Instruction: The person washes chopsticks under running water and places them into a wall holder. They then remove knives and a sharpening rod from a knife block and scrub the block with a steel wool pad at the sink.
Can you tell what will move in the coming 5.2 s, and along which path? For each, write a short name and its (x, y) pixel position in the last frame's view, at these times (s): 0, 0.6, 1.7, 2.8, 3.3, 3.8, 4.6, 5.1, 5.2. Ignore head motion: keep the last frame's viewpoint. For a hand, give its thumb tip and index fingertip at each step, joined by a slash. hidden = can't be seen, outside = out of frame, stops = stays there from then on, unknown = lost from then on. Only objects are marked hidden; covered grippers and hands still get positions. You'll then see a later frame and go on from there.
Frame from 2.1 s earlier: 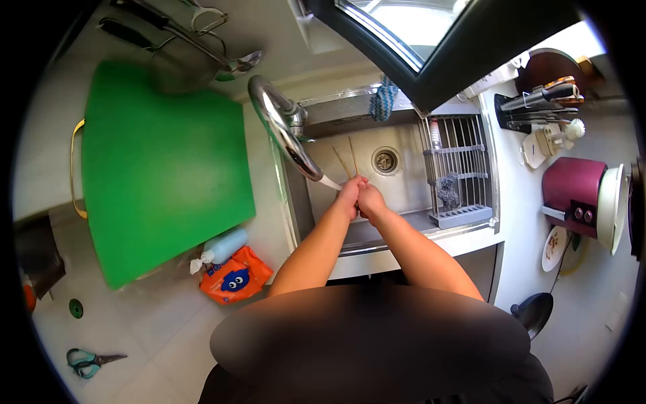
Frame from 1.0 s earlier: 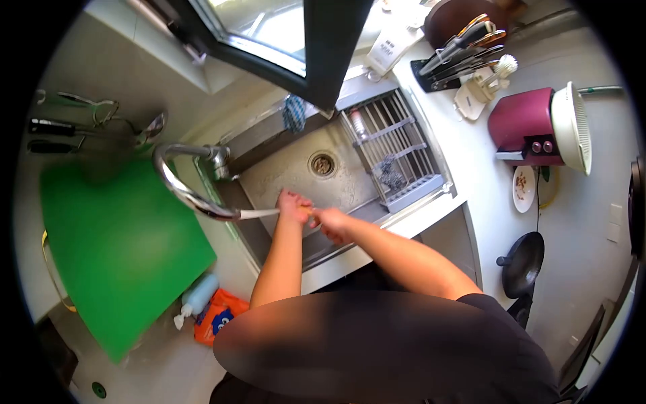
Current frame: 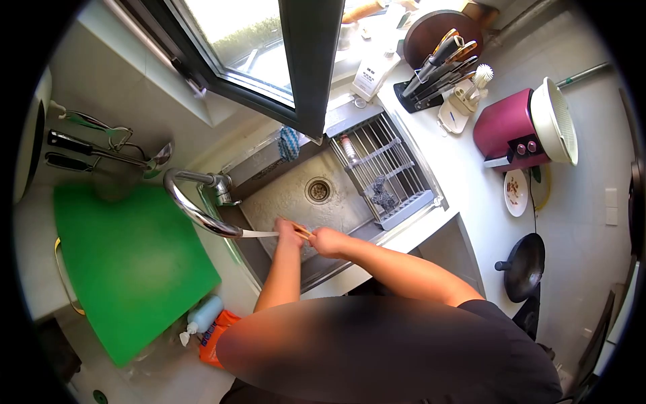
wooden chopsticks: (302, 232) (310, 233) (276, 236) (297, 234) (313, 230) (308, 235) (293, 228) hidden hidden
left hand: (283, 221)/(292, 220) (287, 215)/(289, 220) (246, 232)/(256, 231) (277, 223)/(285, 222) (293, 216)/(292, 219) (282, 221)/(283, 222) (280, 225)/(280, 218) (286, 232)/(281, 221) (289, 235)/(285, 225)
right hand: (307, 235)/(308, 239) (315, 239)/(320, 248) (290, 226)/(300, 228) (303, 236)/(305, 241) (313, 238)/(314, 245) (319, 239)/(325, 246) (247, 206)/(243, 196) (257, 187)/(262, 181) (284, 207)/(290, 193)

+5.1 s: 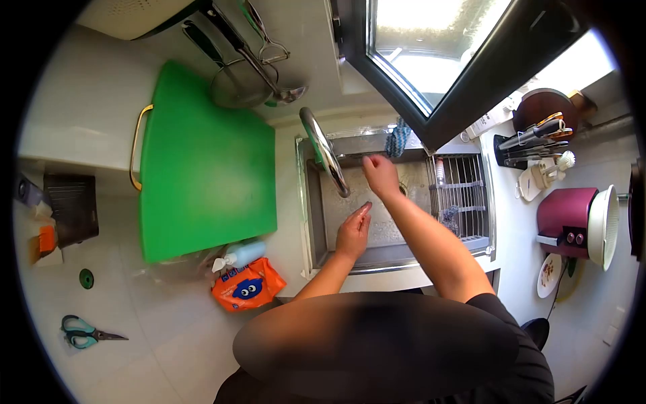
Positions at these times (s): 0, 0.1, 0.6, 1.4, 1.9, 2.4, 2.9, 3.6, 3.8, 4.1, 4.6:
black knife block: (509, 151) (509, 151) (509, 151) (509, 151) (509, 151) (509, 151) (509, 151) (509, 151) (509, 151) (512, 157) (513, 172)
black-handled sharpening rod: (535, 133) (535, 133) (535, 133) (535, 133) (535, 133) (535, 133) (535, 133) (535, 133) (535, 133) (531, 124) (532, 150)
orange-handled cleaver: hidden hidden hidden hidden hidden hidden hidden hidden hidden (548, 116) (555, 143)
large orange-handled knife: hidden hidden hidden hidden hidden hidden hidden hidden hidden (552, 131) (556, 159)
left hand: (368, 214)/(367, 203) (366, 218)/(366, 208) (390, 240)/(392, 230) (369, 252)/(365, 241) unknown
right hand: (358, 165)/(363, 162) (372, 193)/(380, 183) (433, 236)/(426, 220) (391, 239)/(391, 192) unknown

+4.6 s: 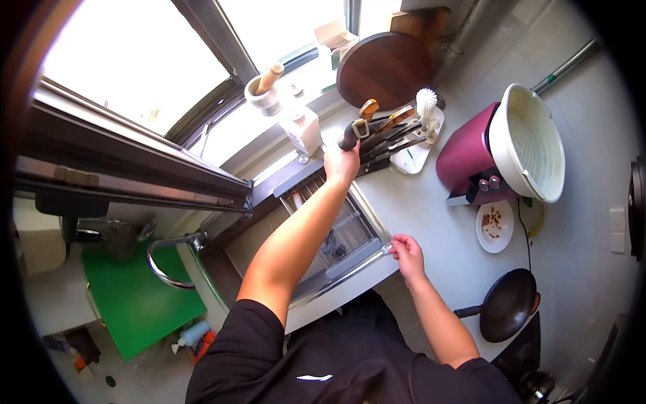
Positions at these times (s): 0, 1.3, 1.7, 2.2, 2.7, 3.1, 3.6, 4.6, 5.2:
black knife block: (371, 158) (270, 252) (283, 243) (289, 241) (294, 238) stops
black-handled sharpening rod: (352, 135) (241, 272) (271, 273) (303, 270) (312, 263) (313, 266) (381, 226) (383, 209) (383, 209)
orange-handled cleaver: (368, 108) (233, 258) (251, 261) (275, 263) (284, 262) (284, 262) (284, 262) (260, 291) (359, 226)
large orange-handled knife: (398, 117) (246, 249) (257, 240) (272, 236) stops
left hand: (358, 139)/(352, 137) (248, 258)/(251, 263) (274, 259)/(276, 267) (302, 279)/(293, 257) (296, 270)/(294, 262) (280, 270)/(283, 268) (287, 265)/(290, 264) (272, 288)/(266, 288) (323, 288)/(311, 275)
right hand: (395, 241)/(393, 237) (274, 257)/(286, 245) (278, 251)/(285, 250) (297, 252)/(296, 251) (299, 250)/(301, 246) (286, 279)/(292, 267) (414, 251)/(414, 242) (322, 269)/(318, 275) (366, 236)/(363, 235)

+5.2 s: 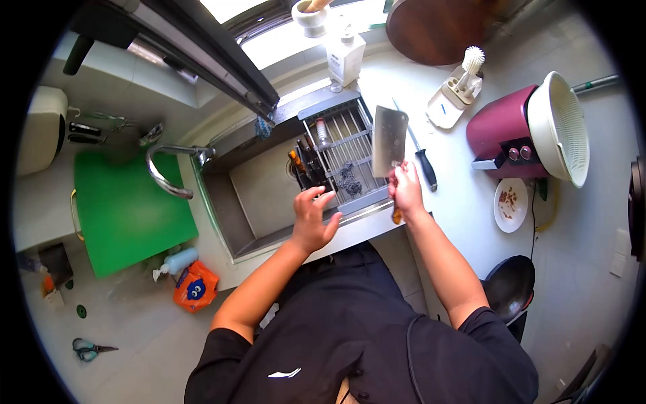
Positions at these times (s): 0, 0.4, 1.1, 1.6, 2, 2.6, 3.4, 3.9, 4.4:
black knife block: (309, 170) (309, 170) (311, 185) (310, 172) (299, 182) (308, 176) (300, 174) stops
orange-handled cleaver: (390, 157) (405, 158) (416, 160) stops
large orange-handled knife: (297, 161) (297, 161) (297, 161) (288, 171) (295, 143) (409, 165) (404, 164) stops
slim orange-handled knife: hidden hidden hidden hidden hidden hidden (295, 145) (317, 158) (412, 157)
left hand: (339, 216)/(331, 197) (314, 201)/(300, 188) (311, 201)/(305, 193) (317, 209)/(311, 199) (319, 208)/(314, 197) (320, 205)/(315, 195) (299, 143)/(291, 144) (326, 198)/(317, 188) (304, 145)/(296, 139)
right hand: (394, 171)/(391, 169) (413, 178)/(418, 158) (403, 182)/(402, 176) (284, 184)/(292, 167) (293, 151)/(298, 143) (427, 185)/(422, 183) (428, 189)/(439, 192) (329, 172)/(308, 176) (416, 166)/(424, 159)

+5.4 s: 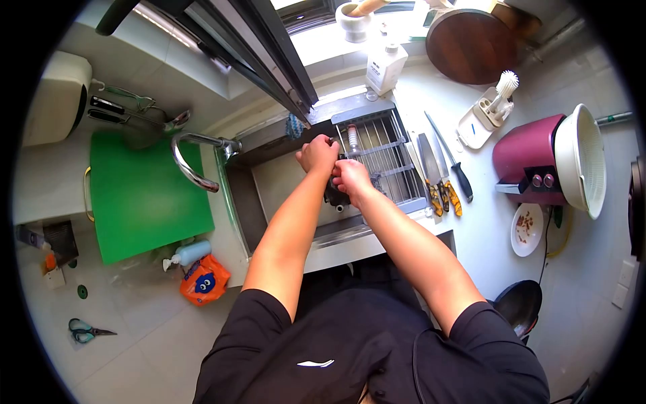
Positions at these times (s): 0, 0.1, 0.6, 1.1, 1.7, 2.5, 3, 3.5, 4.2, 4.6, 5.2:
chrome faucet: (182, 164) (182, 164) (182, 164) (182, 164) (182, 164) (182, 164) (182, 164) (193, 155) stops
black knife block: (336, 187) (337, 188) (340, 175) (340, 175) (328, 183) (247, 196) (225, 195) (266, 179) (251, 176) (257, 172) (283, 172)
small orange-handled knife: (331, 141) (331, 137) (355, 149) (442, 176) (441, 180) stops
left hand: (334, 145)/(327, 144) (335, 142)/(329, 141) (361, 190)/(359, 175) (332, 200)/(321, 188) (319, 186)/(314, 191) (265, 207)/(267, 209) (265, 199)/(269, 202) (282, 184)/(285, 184) (266, 205)/(266, 203) (273, 195)/(275, 193) (286, 181)/(285, 177)
right hand: (336, 161)/(332, 165) (339, 159)/(334, 163) (362, 164)/(351, 170) (444, 190)/(450, 183) (444, 188)/(447, 181) (242, 171)/(236, 158) (243, 178)/(244, 167) (233, 175)/(235, 166) (257, 194)/(267, 174) (291, 196)/(300, 186) (292, 205)/(298, 202)

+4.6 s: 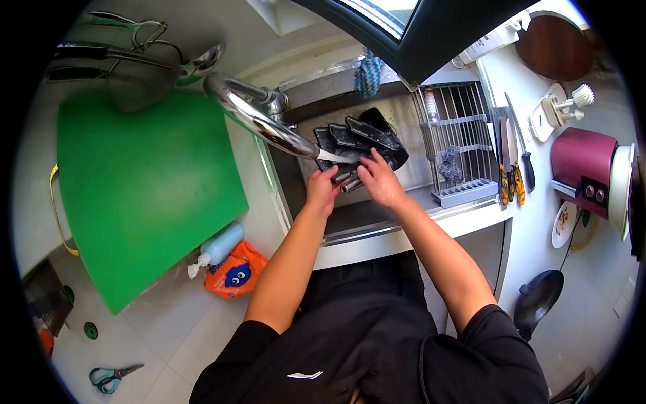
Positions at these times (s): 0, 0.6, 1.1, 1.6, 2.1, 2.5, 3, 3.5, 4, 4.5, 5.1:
black knife block: (359, 147) (388, 149) (388, 149) (400, 153) (367, 165) (367, 154) (397, 150) (391, 149) (392, 155) (382, 158) (359, 154)
left hand: (335, 167)/(335, 163) (347, 147)/(340, 141) (342, 134)/(332, 125) (354, 154)/(348, 157) (335, 169)/(331, 170) (325, 161)/(322, 163) (353, 146)/(343, 153) (365, 129)/(359, 122) (368, 158)/(361, 137) (373, 144)/(362, 128) (373, 135)/(372, 122)
right hand: (360, 169)/(366, 156) (357, 179)/(361, 175) (364, 167)/(372, 155) (359, 157)/(376, 140) (343, 140)/(355, 135) (333, 162)/(334, 137) (354, 190)/(367, 157) (375, 161)/(380, 152) (393, 167)/(388, 164) (382, 170)/(380, 165) (364, 175)/(367, 161)

